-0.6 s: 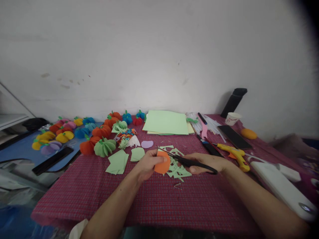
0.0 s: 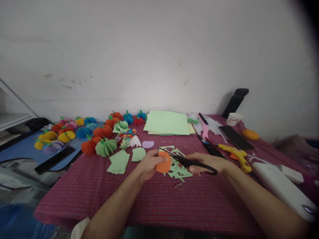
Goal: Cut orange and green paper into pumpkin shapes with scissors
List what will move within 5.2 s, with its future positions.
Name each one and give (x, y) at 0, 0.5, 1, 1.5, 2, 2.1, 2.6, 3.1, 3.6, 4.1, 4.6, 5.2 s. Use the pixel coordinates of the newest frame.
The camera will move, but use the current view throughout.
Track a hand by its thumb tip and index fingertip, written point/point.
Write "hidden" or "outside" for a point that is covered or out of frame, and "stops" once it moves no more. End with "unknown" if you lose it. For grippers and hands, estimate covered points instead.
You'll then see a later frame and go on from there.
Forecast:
black-handled scissors: (185, 161) (187, 162) (191, 162) (186, 153) (181, 152) (181, 152) (183, 153) (194, 155) stops
orange paper cutout: (164, 162) (164, 165) (165, 167) (164, 162) (159, 153) (158, 151) (163, 150) (175, 157) (175, 156) (174, 156) (173, 158) (171, 158)
left hand: (168, 160)/(168, 159) (170, 162)/(171, 162) (170, 165)/(171, 164) (169, 159)/(169, 158) (162, 149)/(162, 148) (161, 148)/(160, 147) (161, 149)/(159, 146) (172, 157)/(171, 153) (170, 154)/(171, 154) (168, 153)/(170, 154) (173, 160)/(171, 159) (168, 157)/(166, 163)
right hand: (190, 170)/(182, 168) (193, 172)/(186, 170) (195, 174)/(187, 171) (186, 161)/(182, 158) (184, 158)/(184, 150) (184, 158)/(184, 151) (189, 155)/(189, 155) (176, 155)/(176, 159) (178, 155)/(177, 159) (177, 157)/(174, 160) (175, 161)/(170, 149) (175, 157)/(171, 155)

